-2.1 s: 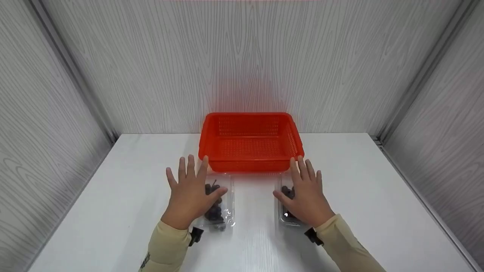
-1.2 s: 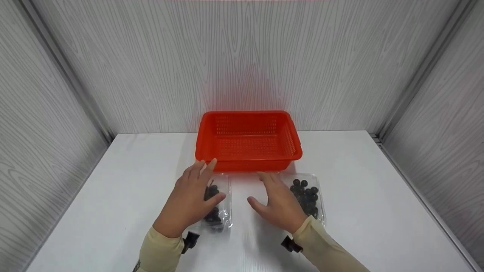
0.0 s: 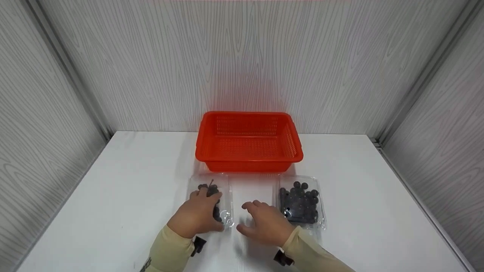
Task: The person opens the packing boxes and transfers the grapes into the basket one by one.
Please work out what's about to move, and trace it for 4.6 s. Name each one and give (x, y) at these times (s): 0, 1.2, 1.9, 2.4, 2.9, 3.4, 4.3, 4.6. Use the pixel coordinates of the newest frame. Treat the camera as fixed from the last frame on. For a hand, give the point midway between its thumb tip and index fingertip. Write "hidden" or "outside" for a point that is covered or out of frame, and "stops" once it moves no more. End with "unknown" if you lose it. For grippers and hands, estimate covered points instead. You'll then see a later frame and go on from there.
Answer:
clear plastic clamshell box: (210, 201) (213, 199) (220, 201) (222, 202) stops
bunch of dark grapes: (212, 205) (211, 202) (220, 201) (221, 201) stops
left hand: (220, 207) (227, 204) (230, 208) (236, 210) stops

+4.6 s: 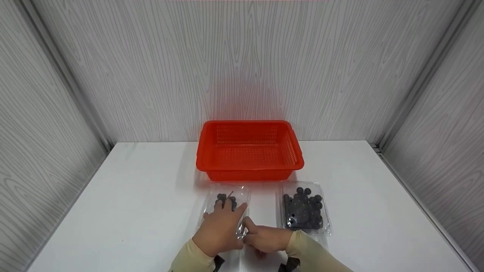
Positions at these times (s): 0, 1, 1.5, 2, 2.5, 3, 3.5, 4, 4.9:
right hand: (237, 229) (240, 223) (245, 220) stops

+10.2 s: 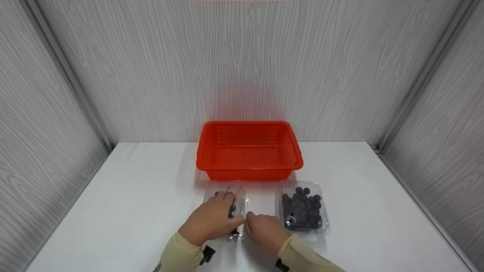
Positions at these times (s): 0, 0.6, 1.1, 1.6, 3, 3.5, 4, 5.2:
left hand: (234, 203) (232, 203) (231, 200) (237, 205) (240, 214) (238, 210) (244, 207) (228, 195)

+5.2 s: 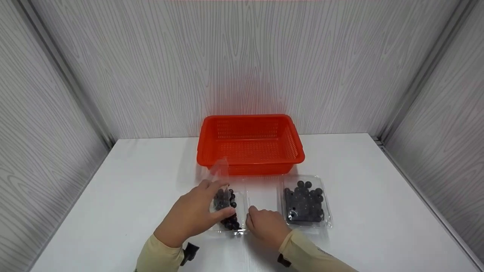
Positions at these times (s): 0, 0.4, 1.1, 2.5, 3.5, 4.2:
clear plastic clamshell box: (226, 205) (226, 205) (227, 206) (230, 205) (236, 206) (237, 206)
left hand: (230, 191) (228, 191) (220, 189) (166, 197) (172, 209) (174, 222)
right hand: (249, 214) (249, 214) (250, 215) (255, 214) (258, 215) (259, 216)

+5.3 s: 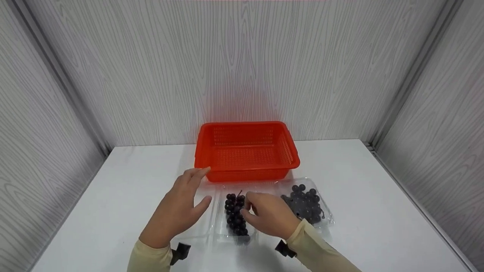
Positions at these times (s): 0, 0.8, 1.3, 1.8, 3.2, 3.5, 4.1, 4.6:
left hand: (208, 180) (218, 197) (218, 216) (218, 222) (220, 224) stops
right hand: (242, 207) (237, 209) (236, 212) (234, 215) (232, 227) stops

